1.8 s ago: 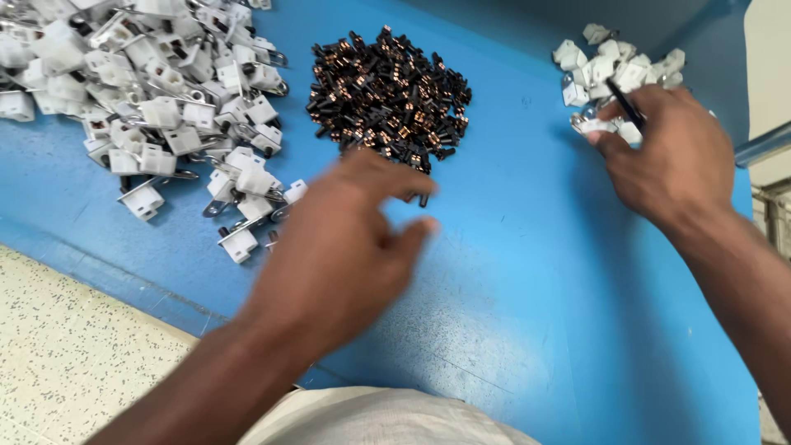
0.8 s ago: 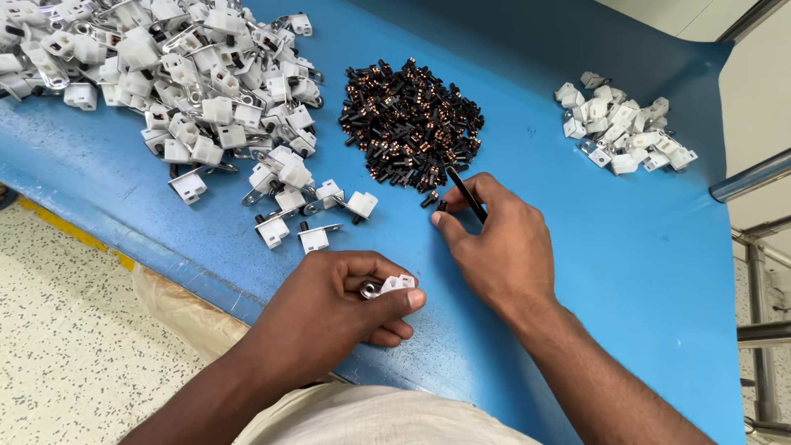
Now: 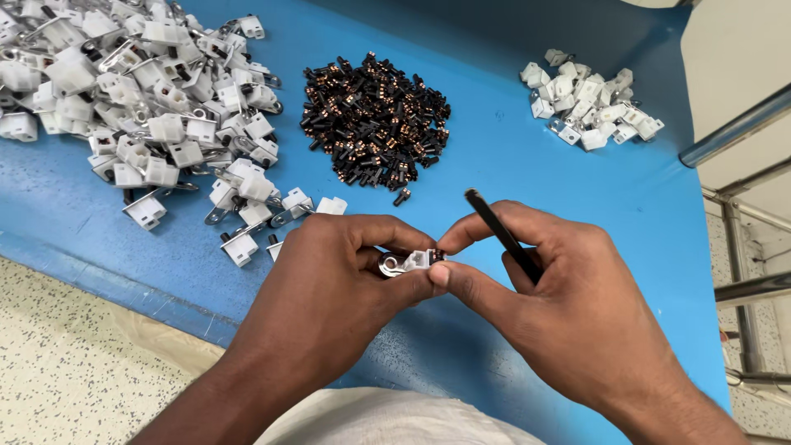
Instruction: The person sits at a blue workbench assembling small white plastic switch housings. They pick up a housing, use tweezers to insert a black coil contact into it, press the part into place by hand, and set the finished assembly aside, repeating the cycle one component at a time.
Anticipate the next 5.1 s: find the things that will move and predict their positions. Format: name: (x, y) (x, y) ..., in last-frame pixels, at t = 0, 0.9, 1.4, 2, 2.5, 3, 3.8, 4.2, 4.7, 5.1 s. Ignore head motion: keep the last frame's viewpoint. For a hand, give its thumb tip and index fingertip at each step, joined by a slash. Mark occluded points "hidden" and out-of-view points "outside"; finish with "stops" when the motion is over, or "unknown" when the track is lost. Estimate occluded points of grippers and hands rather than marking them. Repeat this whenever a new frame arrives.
black tweezers: (504, 237) (589, 179) (577, 187) (610, 169) (555, 196) (614, 101) (484, 207) (425, 180) (447, 213) (540, 239)
white plastic switch housing: (410, 261) (433, 257) (431, 257) (439, 257) (448, 263) (310, 183) (287, 173) stops
white plastic switch housing: (567, 132) (567, 132) (567, 132) (567, 132) (567, 132) (565, 131) (454, 228) (379, 293) (391, 281) (422, 255)
black and copper coil contact: (436, 256) (456, 253) (455, 253) (462, 254) hidden hidden hidden hidden hidden hidden
black and copper coil contact: (402, 197) (402, 197) (402, 197) (402, 197) (402, 197) (402, 197) (402, 197) (403, 194) (432, 232) (453, 241)
left hand: (443, 277)/(430, 269) (465, 278)/(447, 268) (461, 277)/(446, 262) (470, 280)/(458, 262) (481, 284)/(470, 264) (335, 194)/(319, 187) (433, 262)/(419, 231) (388, 310)/(387, 296) (409, 297)/(401, 283) (450, 277)/(436, 261)
right hand: (448, 275)/(462, 254) (589, 144)/(599, 129) (578, 169)/(596, 160) (606, 159)/(615, 144) (531, 164)/(546, 159) (576, 123)/(589, 114) (431, 239)/(432, 245) (396, 207)/(427, 199) (436, 250)/(448, 239) (473, 263)/(473, 247)

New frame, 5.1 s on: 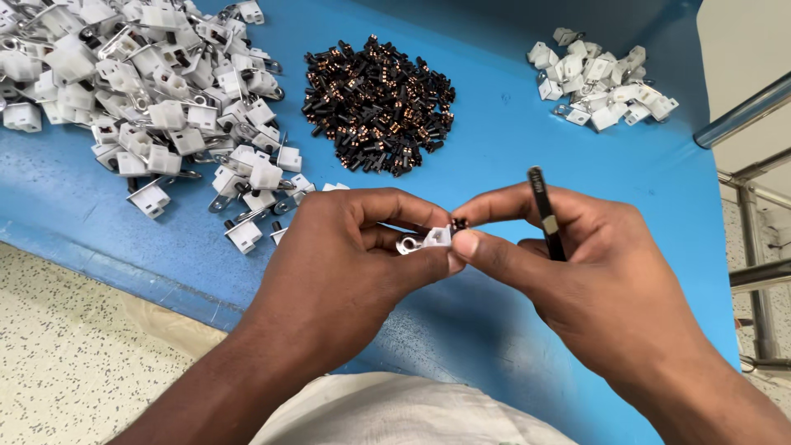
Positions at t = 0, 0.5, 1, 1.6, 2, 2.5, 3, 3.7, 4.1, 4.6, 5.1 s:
black tweezers: (549, 222) (608, 192) (639, 143) (624, 154) (622, 145) (612, 155) (637, 147) (636, 168) (474, 208) (448, 140) (489, 160)
white plastic switch housing: (426, 240) (447, 235) (454, 234) (461, 254) (461, 242) (459, 244) (420, 212) hidden hidden hidden hidden
white plastic switch housing: hidden hidden hidden hidden hidden hidden hidden (579, 170) (403, 234) (379, 280) (385, 283)
black and copper coil contact: (459, 225) (469, 230) (482, 230) (486, 251) (487, 237) (483, 239) hidden hidden hidden hidden hidden
left hand: (456, 261)/(442, 246) (473, 255)/(465, 236) (479, 260)/(470, 233) (489, 274)/(477, 257) (488, 264)/(480, 243) (486, 265)/(479, 247) (442, 230)/(436, 221) (249, 127)/(244, 125) (362, 219)/(355, 189) (397, 291)/(385, 269) (403, 294)/(392, 268)
right hand: (479, 248)/(479, 232) (617, 165)/(585, 176) (616, 128)/(624, 123) (595, 142)/(615, 135) (592, 109)/(601, 105) (581, 138)/(614, 131) (659, 118)/(654, 129) (573, 182)/(586, 184) (411, 241)/(427, 237) (402, 170)/(414, 165) (455, 193)/(467, 178)

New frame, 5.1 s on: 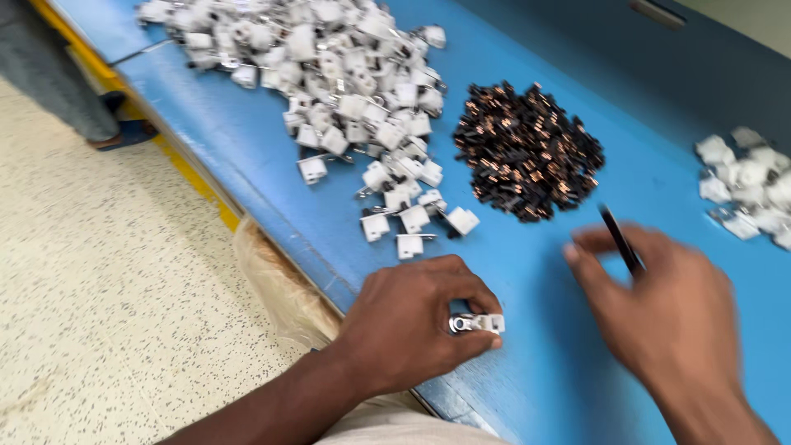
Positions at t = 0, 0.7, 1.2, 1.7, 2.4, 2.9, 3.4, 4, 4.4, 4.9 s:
black tweezers: (623, 244) (633, 340) (679, 355) outside outside outside outside outside (767, 221) (596, 340)
white plastic switch housing: (478, 324) (531, 375) (551, 367) (733, 387) (724, 357) (736, 350) (713, 343) (612, 315) (463, 230) (463, 230)
white plastic switch housing: (739, 225) (739, 225) (739, 225) (739, 225) (739, 225) (739, 225) (739, 225) (739, 225) (734, 228) (507, 315)
black and copper coil contact: hidden (593, 336) (609, 337) (718, 353) (684, 346) (689, 340) (674, 336) hidden hidden hidden
left hand: (494, 342)/(490, 313) (537, 379)/(522, 358) (557, 382)/(542, 363) (691, 401)/(674, 375) (679, 378)/(663, 355) (683, 373)/(668, 346) (669, 367)/(646, 353) (597, 331)/(575, 297) (420, 196)/(402, 179) (549, 323)/(530, 344)
right hand: (573, 262)/(589, 251) (595, 350)/(604, 332) (610, 355)/(624, 350) (760, 387)/(748, 361) outside outside outside outside (726, 243)/(756, 225) (545, 359)/(546, 321)

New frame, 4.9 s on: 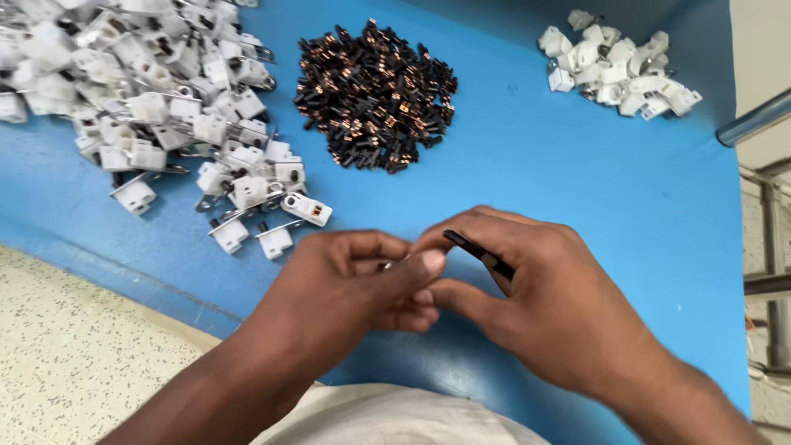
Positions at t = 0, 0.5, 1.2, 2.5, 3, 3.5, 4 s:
black tweezers: (484, 257) (476, 143) (547, 212) (663, 149) (650, 169) (684, 75) (545, 221)
white plastic switch housing: (398, 267) (365, 269) (412, 230) (457, 222) (469, 251) (288, 178) (290, 183)
white plastic switch housing: hidden hidden hidden hidden hidden (661, 100) (481, 252)
black and copper coil contact: hidden (447, 161) (446, 211) (483, 215) hidden hidden hidden
left hand: (430, 261)/(429, 285) (386, 274)/(387, 270) (447, 248)/(429, 232) (483, 251)/(478, 228) (495, 283)/(482, 256) (317, 197)/(294, 175) (484, 269)/(461, 231)
right hand: (446, 293)/(439, 257) (447, 176)/(456, 155) (483, 230)/(479, 209) (789, 125)/(718, 112) (645, 154)/(628, 144) (628, 105)/(659, 76) (531, 257)/(521, 240)

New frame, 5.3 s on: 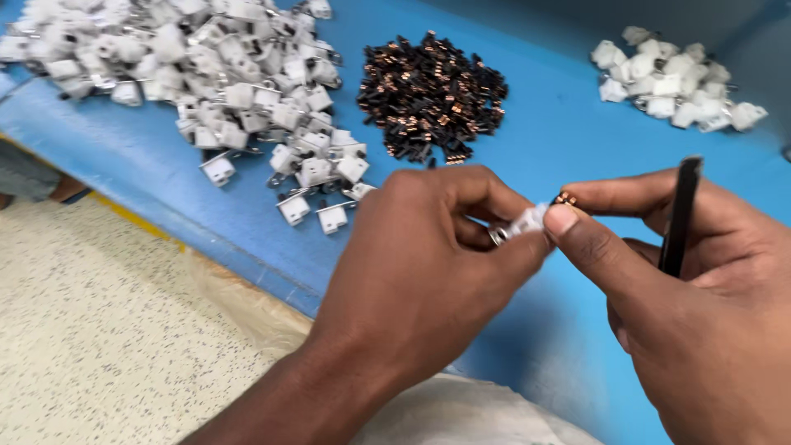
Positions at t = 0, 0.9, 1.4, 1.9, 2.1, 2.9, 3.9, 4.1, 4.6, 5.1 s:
black tweezers: (677, 225) (758, 188) (735, 138) (735, 169) (727, 166) (630, 81) (432, 157) (520, 99) (670, 201) (630, 279)
white plastic switch housing: (523, 224) (543, 208) (555, 218) (556, 235) (547, 236) hidden (386, 150) stops
white plastic switch housing: hidden hidden hidden hidden hidden (619, 96) (406, 261) (433, 228) (518, 220) (502, 236)
black and copper coil contact: (564, 200) (570, 199) (583, 211) hidden hidden hidden hidden hidden hidden hidden
black and copper coil contact: hidden hidden hidden hidden hidden hidden (435, 167) (462, 123) (561, 205) (527, 228)
left hand: (548, 237)/(528, 242) (564, 223)/(568, 206) (575, 237)/(579, 226) (581, 249)/(579, 242) (576, 251)/(574, 244) (367, 162)/(369, 126) (438, 262)/(448, 254) (446, 244)/(435, 239) (553, 228)/(543, 212) (545, 253)/(529, 233)
right hand: (566, 221)/(580, 209) outside/(766, 111) outside/(738, 66) (744, 131)/(668, 145) (741, 62)/(697, 78) (608, 110)/(638, 107) (460, 171)/(441, 159) (474, 137)/(466, 120) (570, 228)/(593, 212) (618, 239)/(598, 225)

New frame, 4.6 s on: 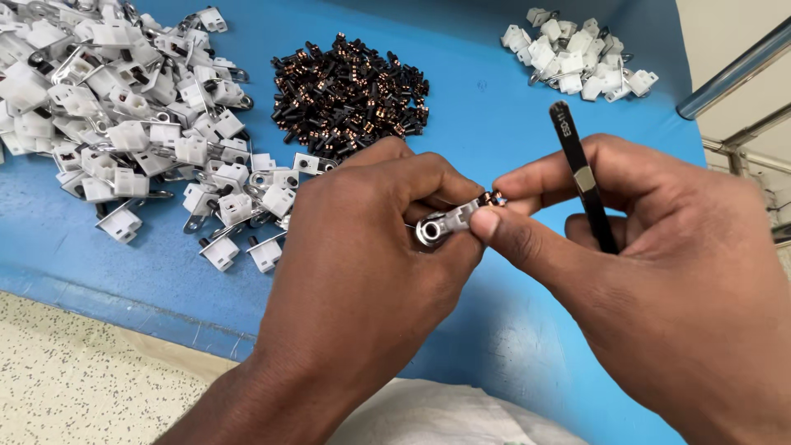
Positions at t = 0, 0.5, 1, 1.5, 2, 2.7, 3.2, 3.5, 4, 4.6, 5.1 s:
black tweezers: (585, 180) (566, 255) (619, 138) (629, 149) (597, 69) (455, 229) (347, 151) (322, 120) (347, 147) (368, 182) (430, 162)
white plastic switch housing: (452, 221) (441, 238) (464, 231) (471, 240) (312, 212) (355, 197) (355, 197) (355, 197) (355, 197) (350, 221) (343, 229)
white plastic switch housing: hidden hidden hidden hidden hidden (404, 252) (337, 269) (357, 271) (331, 270) (333, 282) (339, 274)
black and copper coil contact: (491, 199) (462, 228) (491, 223) hidden hidden hidden hidden hidden hidden hidden hidden
black and copper coil contact: hidden hidden hidden hidden hidden hidden hidden hidden (353, 162) (387, 170) (416, 178)
left hand: (485, 227)/(474, 211) (482, 251)/(466, 231) (492, 258)/(477, 236) (514, 255)/(494, 236) (335, 234)/(323, 225) (420, 244)/(431, 278) (347, 272)/(352, 271) (369, 284)/(372, 271) (343, 278)/(341, 269) (357, 295)/(357, 273) (353, 288)/(355, 276)
right hand: (502, 221)/(521, 200) (549, 219)/(531, 207) (645, 110)/(611, 96) (586, 127)/(583, 107) (566, 95)/(569, 102) (422, 274)/(411, 256) (337, 175)/(337, 150) (341, 153)/(331, 134) (370, 173)/(354, 150) (363, 212)/(358, 206) (421, 194)/(421, 172)

